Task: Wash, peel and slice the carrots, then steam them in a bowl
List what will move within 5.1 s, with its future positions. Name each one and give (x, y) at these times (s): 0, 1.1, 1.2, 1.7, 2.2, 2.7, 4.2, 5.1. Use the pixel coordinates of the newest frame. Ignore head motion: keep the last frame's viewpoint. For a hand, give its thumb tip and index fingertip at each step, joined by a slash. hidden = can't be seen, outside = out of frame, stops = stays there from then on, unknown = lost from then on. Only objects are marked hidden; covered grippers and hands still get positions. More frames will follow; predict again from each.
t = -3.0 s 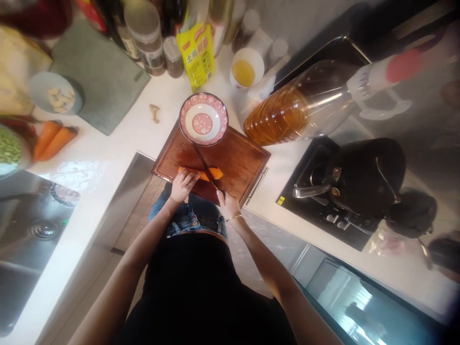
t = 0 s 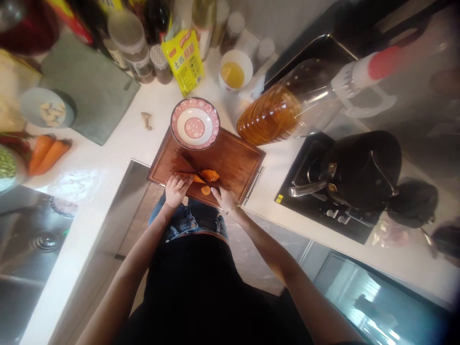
left hand: (187, 183)/(193, 179) (187, 184)/(194, 179) (188, 184)/(194, 179) (187, 184)/(194, 180) (187, 184)/(194, 180) (188, 184)/(194, 181) (185, 177)/(176, 175) (185, 179)/(176, 176)

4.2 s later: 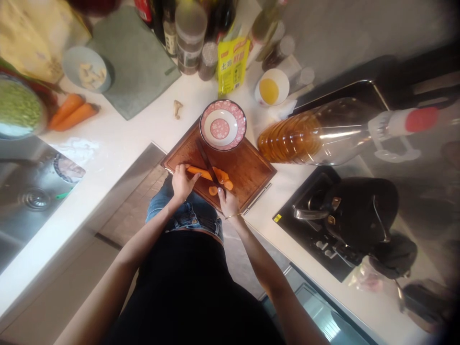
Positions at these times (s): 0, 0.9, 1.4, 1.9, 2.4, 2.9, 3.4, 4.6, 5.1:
right hand: (218, 188)/(217, 187) (220, 194)/(220, 194) (220, 195)/(221, 197) (216, 186)/(217, 187) (218, 191)/(220, 188) (219, 192)/(220, 192) (218, 193)/(220, 194) (217, 191)/(218, 188) (211, 185)/(214, 185)

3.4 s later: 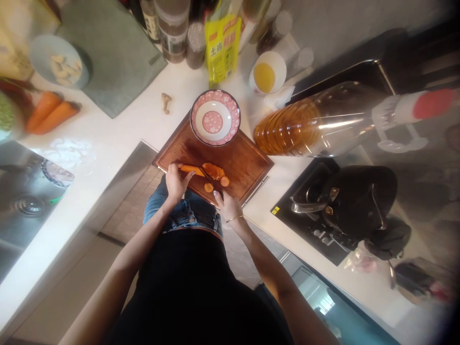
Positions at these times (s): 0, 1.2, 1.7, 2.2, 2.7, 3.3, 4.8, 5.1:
black kitchen knife: (203, 172) (201, 169) (198, 163) (201, 165) (201, 167) (198, 161) (211, 180) (215, 188)
pile of carrot slices: (214, 172) (214, 172) (214, 172) (214, 172) (214, 172) (214, 172) (229, 172) (227, 170)
left hand: (191, 170)/(182, 168) (191, 170)/(182, 166) (191, 169)/(182, 166) (189, 168)/(182, 168) (189, 169)/(182, 168) (188, 169)/(182, 169) (225, 173)/(232, 161) (219, 155)/(224, 148)
right hand: (213, 190)/(216, 190) (212, 188)/(214, 185) (207, 182)/(210, 182) (212, 183)/(210, 182) (211, 187)/(210, 187) (207, 179)/(206, 181) (217, 196)/(223, 195) (226, 210)/(230, 209)

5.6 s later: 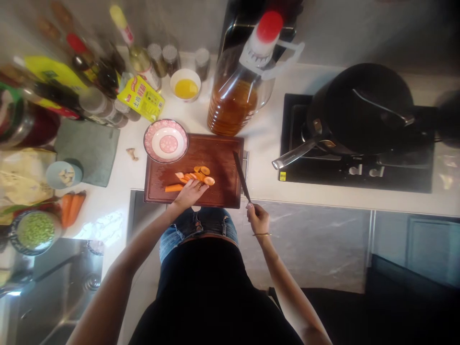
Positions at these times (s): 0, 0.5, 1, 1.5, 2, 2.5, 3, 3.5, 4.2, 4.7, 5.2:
black kitchen knife: (241, 176) (229, 180) (194, 196) (195, 196) (190, 192) (190, 186) (188, 191) (185, 188) (185, 190) (183, 190) (182, 183)
left hand: (201, 191)/(208, 187) (184, 183)/(180, 176) (174, 189)/(161, 186) unknown
right hand: (248, 203)/(245, 209) (239, 203)/(238, 211) (210, 211)/(215, 214) (211, 210)/(216, 214) (203, 206)/(209, 210) (203, 202)/(206, 204) (203, 207)/(208, 210) (198, 200)/(206, 203) (199, 204)/(206, 209) (195, 203)/(204, 206) (195, 196)/(201, 201)

